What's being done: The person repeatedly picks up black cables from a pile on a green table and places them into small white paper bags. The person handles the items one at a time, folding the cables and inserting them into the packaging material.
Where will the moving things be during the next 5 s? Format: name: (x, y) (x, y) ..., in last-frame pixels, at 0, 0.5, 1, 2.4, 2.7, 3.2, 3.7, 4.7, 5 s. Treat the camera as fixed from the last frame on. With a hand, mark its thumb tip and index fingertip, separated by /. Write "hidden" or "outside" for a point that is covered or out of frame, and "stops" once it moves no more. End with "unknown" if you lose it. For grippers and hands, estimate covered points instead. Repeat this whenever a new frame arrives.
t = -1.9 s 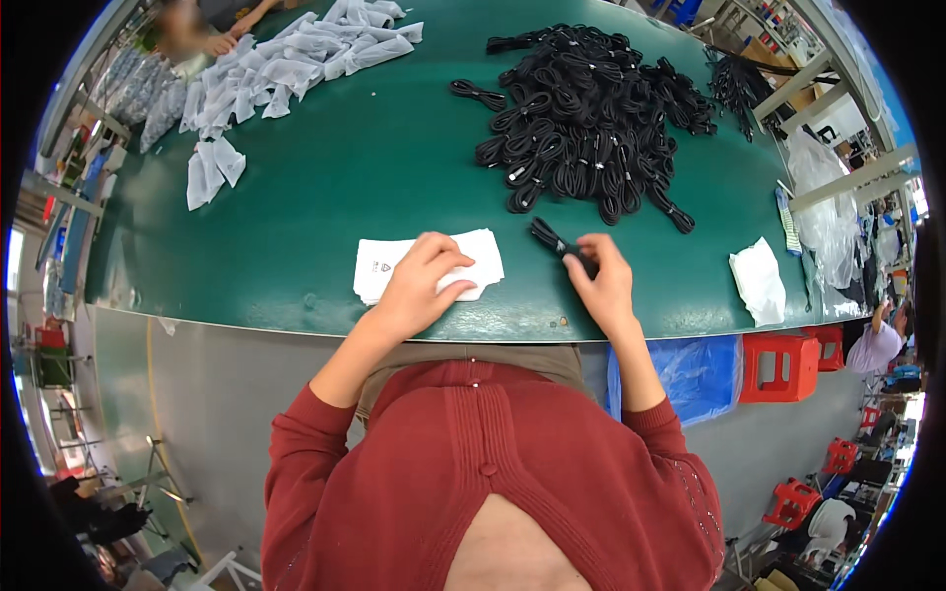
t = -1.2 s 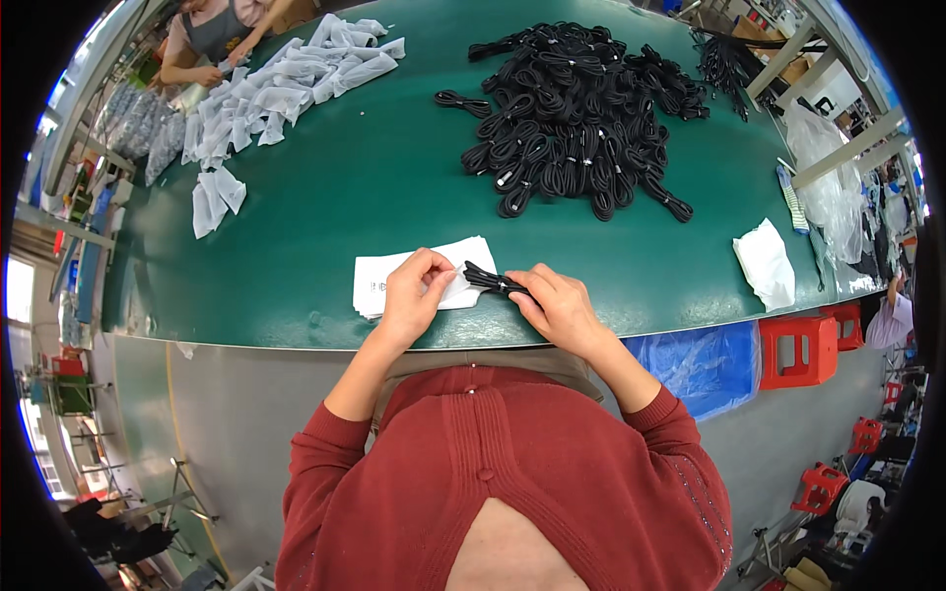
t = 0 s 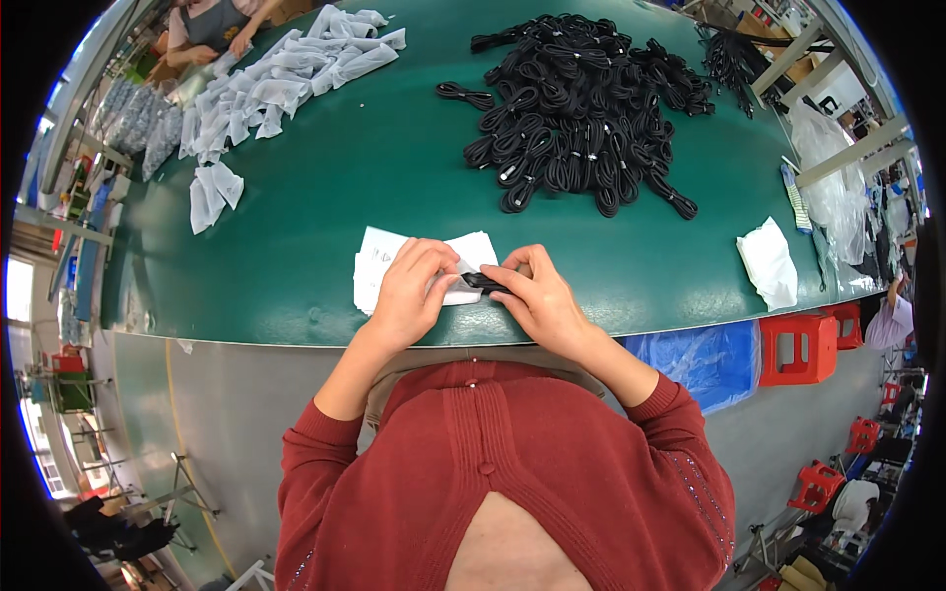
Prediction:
small white bag: (384, 253) (362, 157) (326, 129) stops
coiled black cable: (520, 192) (526, 208) (532, 225) (496, 285) (476, 271) hidden hidden hidden hidden
small white bag: hidden (422, 275) (422, 275) (384, 266) (438, 270) (368, 112) (375, 140) stops
coiled black cable: hidden hidden hidden hidden hidden (554, 167) (555, 181) (501, 269) (497, 289)
small white bag: hidden hidden hidden hidden hidden (430, 269) (430, 269) (374, 282) (376, 280)
left hand: (451, 273)/(448, 273) (313, 129)/(325, 125) (472, 285)/(467, 275) (454, 273)/(452, 270) (455, 258)/(450, 257) (346, 95)/(353, 96) (438, 236)/(440, 210) (447, 268)/(444, 265) (456, 282)/(457, 279)
right hand: (497, 297)/(488, 269) (496, 207)/(508, 177) (538, 246)/(542, 218) (507, 270)/(493, 274) (488, 281)/(483, 258) (541, 192)/(563, 173) (561, 226)/(562, 194) (540, 288)/(523, 267) (531, 282)/(513, 273)

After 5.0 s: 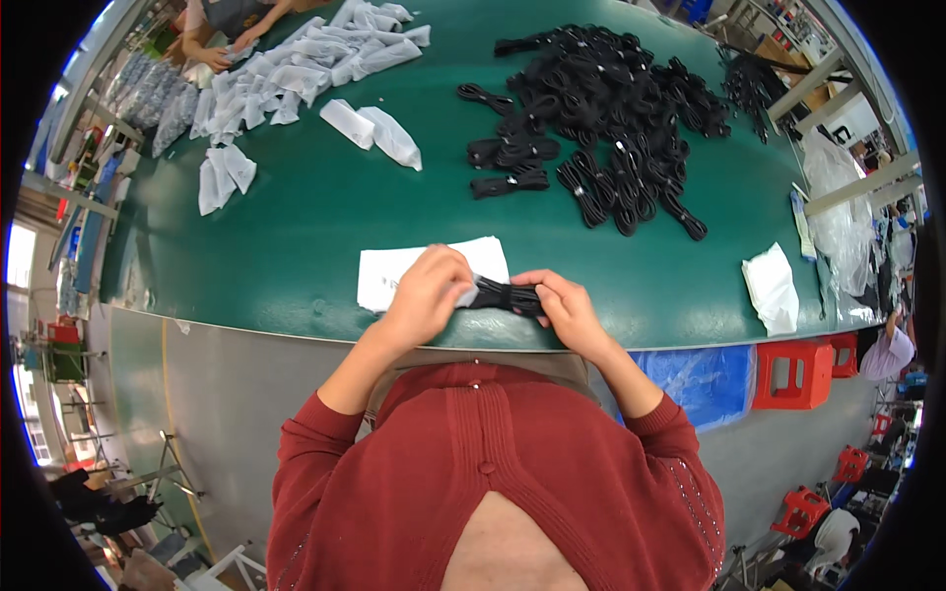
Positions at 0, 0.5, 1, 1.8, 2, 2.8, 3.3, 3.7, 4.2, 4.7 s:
small white bag: (387, 276) (394, 257) (379, 264) (393, 245) (404, 245) (435, 212) (368, 145) stops
coiled black cable: (510, 183) (510, 183) (510, 183) (510, 183) (510, 183) (510, 183) (551, 179) (526, 251) (522, 277) (523, 280)
left hand: (466, 285)/(468, 282) (467, 284)/(463, 280) (450, 276)/(445, 273) (441, 264)/(439, 263) (450, 273)/(448, 272) (401, 177)/(407, 176) (477, 288)/(476, 270) (472, 274)/(466, 267) (467, 272)/(466, 268) (466, 285)/(467, 283)
right hand: (540, 291)/(523, 281) (542, 289)/(526, 282) (530, 275)/(511, 277) (517, 276)/(503, 290) (513, 283)/(504, 301) (487, 217)/(495, 190) (526, 218)/(545, 195) (536, 267)/(540, 245) (540, 295)/(542, 271) (540, 298)/(541, 274)

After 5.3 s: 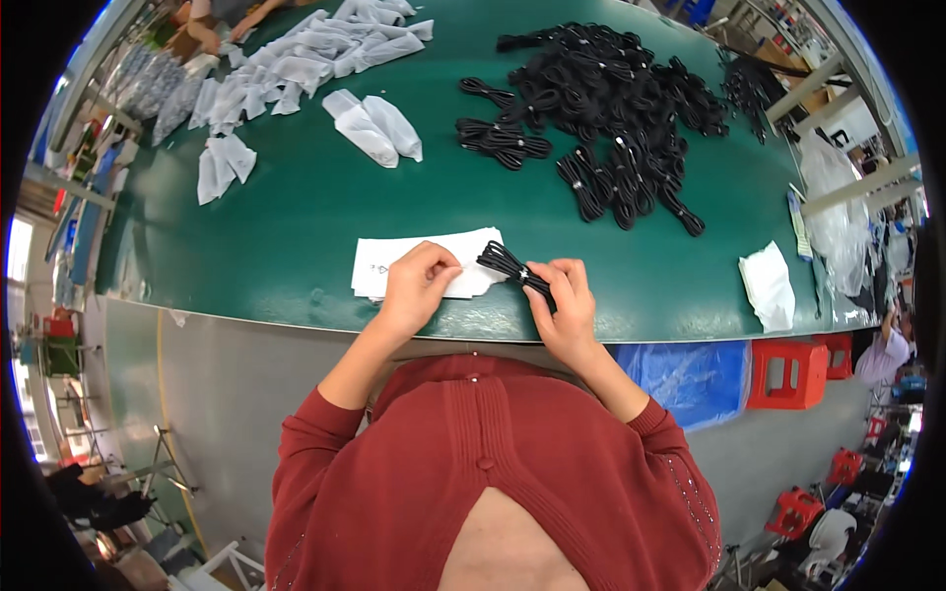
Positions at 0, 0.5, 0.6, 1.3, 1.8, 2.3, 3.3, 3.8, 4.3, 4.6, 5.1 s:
coiled black cable: (517, 270) (500, 283) (506, 286) hidden hidden hidden hidden hidden hidden hidden hidden
small white bag: (377, 267) (399, 245) (414, 235) (386, 113) (401, 86) stops
coiled black cable: (593, 176) (593, 176) (593, 176) (593, 170) (533, 238) (503, 274) (507, 264) hidden hidden hidden hidden
small white bag: hidden hidden hidden (431, 264) (431, 264) (384, 266) (407, 232) (398, 130) (421, 134) stops
coiled black cable: hidden (586, 188) (586, 188) (586, 188) (586, 188) (586, 188) (586, 188) (579, 185) (516, 244) (512, 274) (506, 275)
small white bag: hidden hidden hidden hidden hidden hidden hidden (439, 263) (439, 263) (391, 264) (414, 236)
left hand: (455, 270)/(451, 267) (460, 273)/(457, 270) (465, 276)/(463, 273) (344, 92)/(347, 91) (462, 283)/(463, 271) (459, 259)/(457, 256) (467, 256)/(465, 253) (362, 118)/(359, 102) (468, 268)/(466, 264) (466, 264)/(463, 262) (479, 263)/(475, 258)
right hand: (531, 288)/(535, 265) (516, 297)/(513, 273) (511, 287)/(511, 269) (565, 200)/(584, 183) (543, 251)/(542, 230) (520, 290)/(511, 261) (495, 269)/(504, 251) (584, 215)/(591, 185) (531, 263)/(523, 246) (531, 278)/(524, 271) (500, 273)/(499, 261)

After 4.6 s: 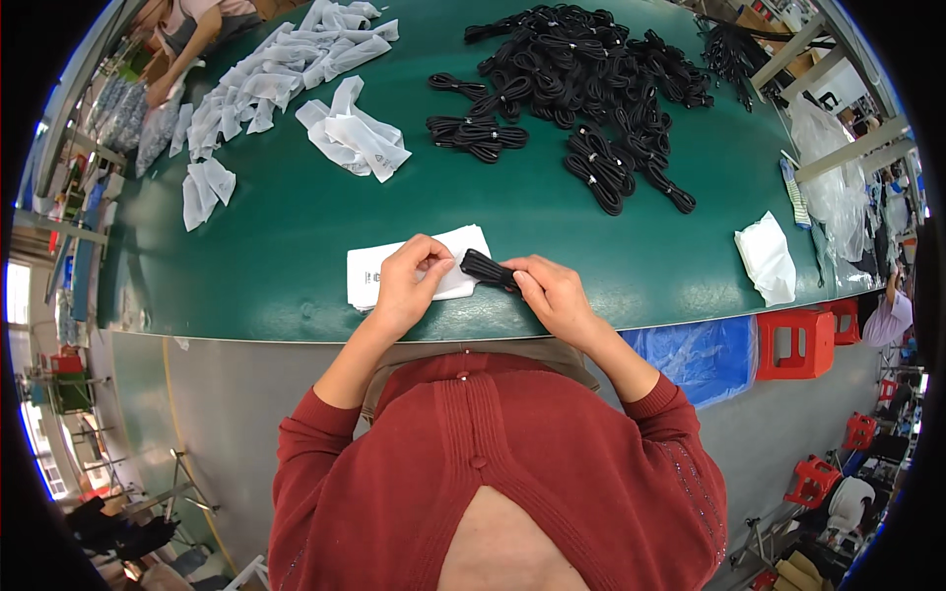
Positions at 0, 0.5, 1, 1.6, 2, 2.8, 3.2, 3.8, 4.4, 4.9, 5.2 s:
coiled black cable: (494, 272) (485, 274) (388, 105) hidden hidden hidden hidden hidden hidden hidden hidden
small white bag: (371, 273) (390, 244) (375, 123) (301, 135) stops
coiled black cable: (606, 164) (606, 164) (602, 152) (580, 187) (512, 253) (488, 287) (454, 260) hidden hidden hidden hidden
small white bag: hidden hidden (422, 266) (422, 266) (422, 266) (370, 274) (442, 261) (341, 142) stops
coiled black cable: (594, 182) (594, 182) (594, 182) (594, 182) (594, 182) (594, 182) (594, 182) (568, 200) (496, 272) (477, 277) hidden
small white bag: hidden hidden hidden hidden hidden hidden hidden (423, 267) (370, 273) (443, 273) (372, 161)
left hand: (449, 264)/(446, 262) (460, 263)/(456, 259) (355, 103)/(360, 99) (412, 209)/(407, 184) (454, 269)/(449, 263) (452, 276)/(450, 273) (432, 237)/(428, 235) (404, 201)/(403, 184) (448, 264)/(445, 260) (452, 259)/(450, 256) (325, 129)/(332, 123)
right hand: (516, 273)/(509, 265) (482, 271)/(481, 258) (599, 179)/(610, 160) (589, 208)/(594, 198) (526, 273)/(530, 249) (510, 294)/(509, 272) (478, 274)/(470, 238) (578, 219)/(583, 196) (517, 288)/(512, 263) (486, 294)/(472, 263) (593, 180)/(600, 158)

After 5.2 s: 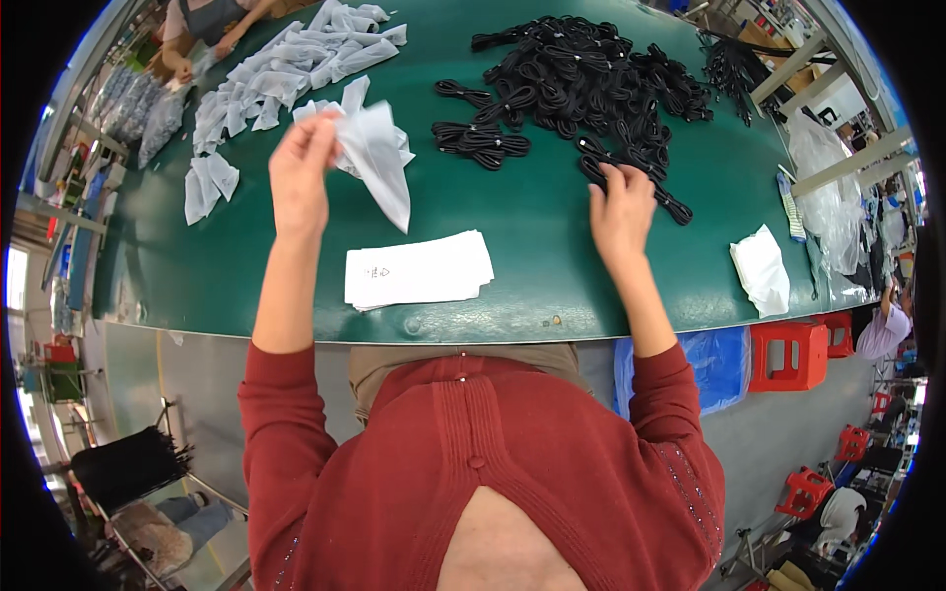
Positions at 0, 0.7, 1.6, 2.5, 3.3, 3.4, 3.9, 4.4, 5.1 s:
small white bag: (378, 163) (423, 133) stops
coiled black cable: (597, 171) (554, 225) (507, 262) (497, 285) hidden hidden hidden hidden hidden
small white bag: (417, 269) (417, 269) (417, 269) (394, 246) (364, 133) (345, 123) (285, 153) stops
coiled black cable: (600, 154) (547, 205) (547, 205) (547, 205) (547, 205) (546, 217) (542, 218) (497, 245) (488, 265)
small white bag: hidden hidden hidden hidden (418, 270) (418, 270) (418, 270) (418, 270) (385, 252)
left hand: (335, 129)/(342, 124) (453, 279)/(448, 264) (458, 270)/(455, 265) (458, 280)/(456, 276) (327, 105)/(339, 100) (304, 98)/(316, 92) (362, 158)/(356, 139) (451, 266)/(448, 264) (454, 266)/(452, 261)
right hand: (594, 191)/(601, 169) (577, 226)/(560, 228) (529, 262)/(526, 262) (503, 282)/(497, 275) (529, 213)/(547, 187) (534, 236)/(558, 207) (543, 249)/(554, 226) (514, 271)/(518, 244) (489, 282)/(475, 261)

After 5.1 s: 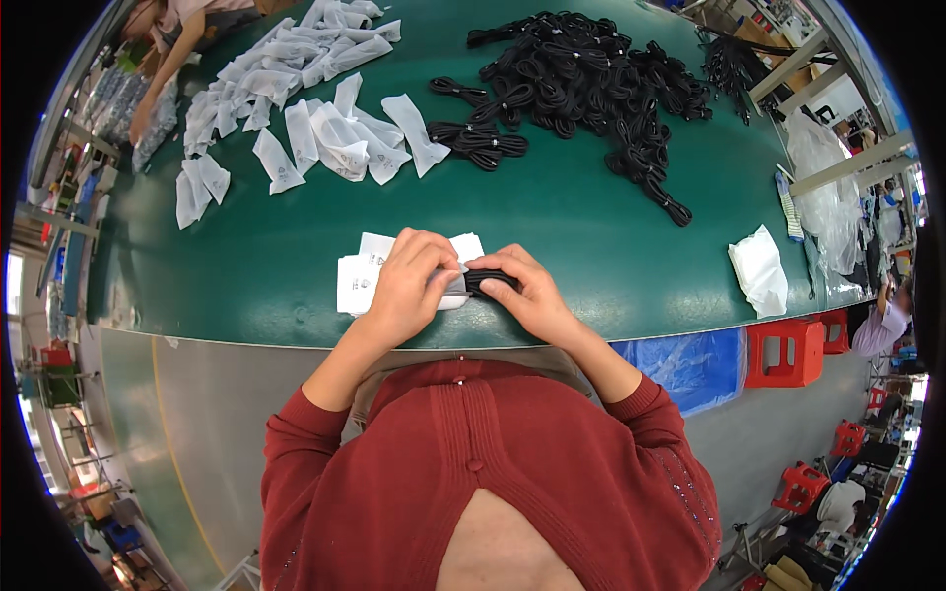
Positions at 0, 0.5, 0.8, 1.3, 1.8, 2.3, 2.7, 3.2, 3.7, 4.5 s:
coiled black cable: (488, 281) (457, 222) hidden hidden hidden hidden hidden hidden hidden hidden
small white bag: (378, 257) (411, 235) (383, 149) (369, 147) stops
coiled black cable: (480, 136) (480, 136) (483, 146) (487, 157) (603, 174) (513, 261) (492, 285) (491, 288) hidden hidden
small white bag: hidden hidden (409, 279) (409, 279) (409, 279) (409, 279) (346, 295) (372, 275) (374, 181) (305, 157)
coiled black cable: (467, 149) (467, 149) (467, 149) (467, 149) (467, 149) (467, 149) (467, 149) (467, 149) (467, 149) (517, 249)
coiled black cable: (460, 92) (460, 92) (460, 92) (482, 114) (520, 173) stops
left hand: (450, 270)/(448, 266) (422, 211)/(418, 212) (333, 121)/(350, 111) (426, 247)/(424, 236) (454, 282)/(447, 266) (449, 275)/(442, 271) (442, 267)/(438, 265) (452, 283)/(450, 282) (320, 142)/(337, 136) (458, 282)/(451, 273)
right hand: (485, 286)/(471, 264) (446, 233)/(461, 206) (439, 146)/(456, 101) (478, 173)/(488, 148) (581, 176)/(596, 160) (525, 268)/(533, 253) (505, 298)/(509, 287) (494, 289)/(495, 279) (544, 229)/(550, 203) (538, 266)/(534, 250)

